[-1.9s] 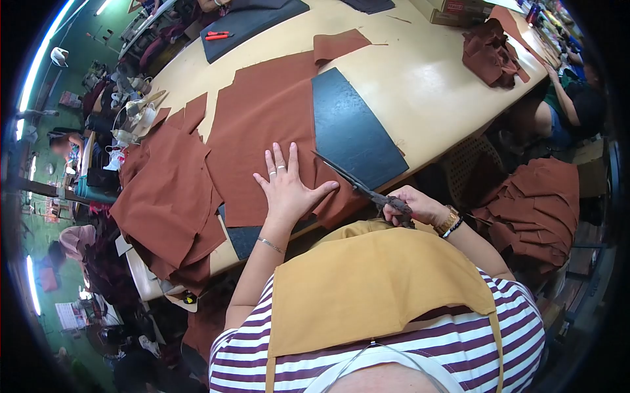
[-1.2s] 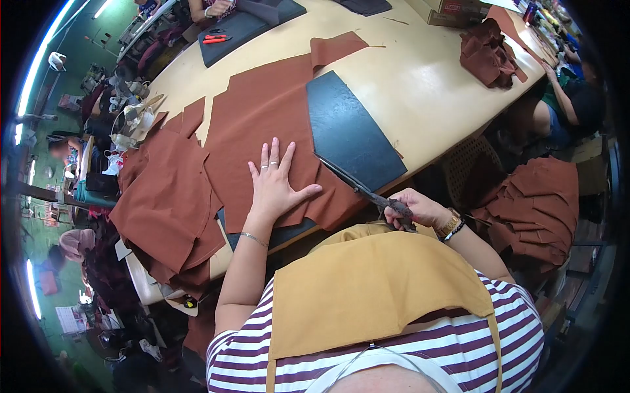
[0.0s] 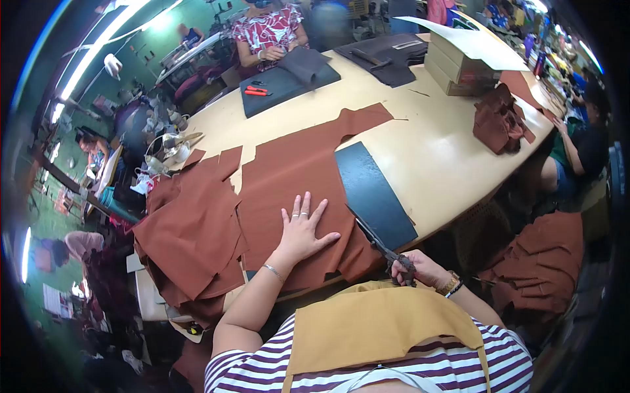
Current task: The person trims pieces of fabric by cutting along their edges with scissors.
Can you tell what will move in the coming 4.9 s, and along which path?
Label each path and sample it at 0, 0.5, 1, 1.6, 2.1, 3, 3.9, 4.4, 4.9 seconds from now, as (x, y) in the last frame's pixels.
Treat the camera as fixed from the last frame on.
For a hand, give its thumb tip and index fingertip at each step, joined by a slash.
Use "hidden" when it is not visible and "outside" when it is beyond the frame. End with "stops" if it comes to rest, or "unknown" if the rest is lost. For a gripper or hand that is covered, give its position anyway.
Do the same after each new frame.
rust-brown fabric piece: (292, 196) (292, 211) (295, 207) (294, 206) (297, 210) (303, 217) (302, 224) (302, 227) (301, 230)

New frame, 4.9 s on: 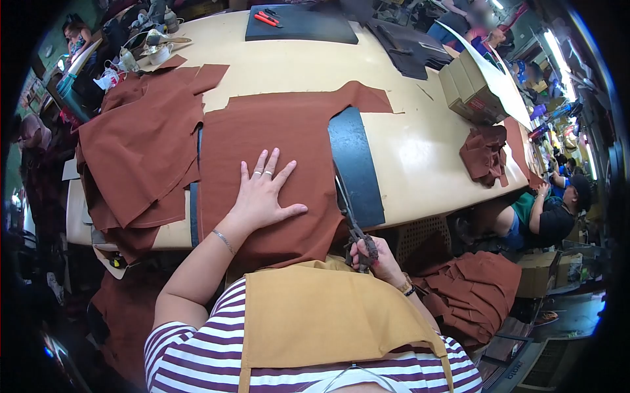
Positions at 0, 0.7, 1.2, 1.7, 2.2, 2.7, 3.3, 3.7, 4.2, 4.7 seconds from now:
right hand: (356, 243)/(354, 252) (358, 243)/(356, 252) (355, 247)/(352, 252) (351, 235)/(348, 246) (350, 231)/(347, 241) (354, 233)/(349, 246) (354, 231)/(351, 244) stops

